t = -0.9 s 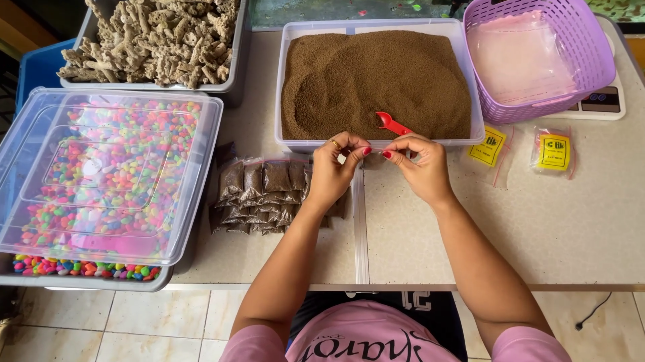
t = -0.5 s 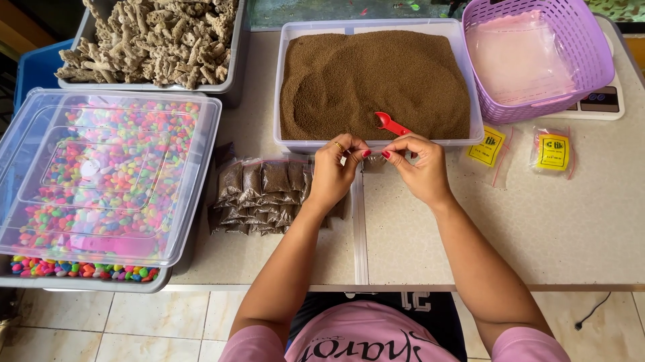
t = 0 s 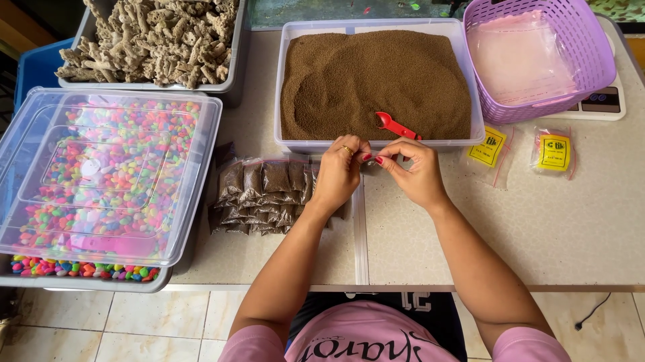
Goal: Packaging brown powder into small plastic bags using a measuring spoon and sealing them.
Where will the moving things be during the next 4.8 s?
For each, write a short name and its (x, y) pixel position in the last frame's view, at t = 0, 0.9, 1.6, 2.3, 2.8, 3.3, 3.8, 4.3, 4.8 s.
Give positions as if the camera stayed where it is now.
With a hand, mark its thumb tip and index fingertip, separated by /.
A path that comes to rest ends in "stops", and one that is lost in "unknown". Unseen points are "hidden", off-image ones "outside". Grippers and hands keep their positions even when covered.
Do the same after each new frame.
small clear plastic bag of brown powder: (371, 165) (376, 167) (377, 161) (376, 159) (375, 163) (375, 165) (378, 170) (384, 176) (388, 179)
left hand: (369, 152)/(366, 156) (377, 152)/(375, 154) (369, 147)/(373, 147) (385, 171)/(381, 160) (384, 176)/(378, 164) (380, 178)/(373, 168) (382, 180)/(371, 177) (385, 185)/(377, 184) (388, 189)/(377, 188)
right hand: (377, 157)/(378, 157) (381, 153)/(383, 157) (386, 148)/(387, 149) (384, 142)/(383, 146) (375, 149)/(375, 150) (370, 148)/(370, 150) (372, 149)/(372, 151) (387, 161)/(390, 158) (395, 162)/(395, 163)

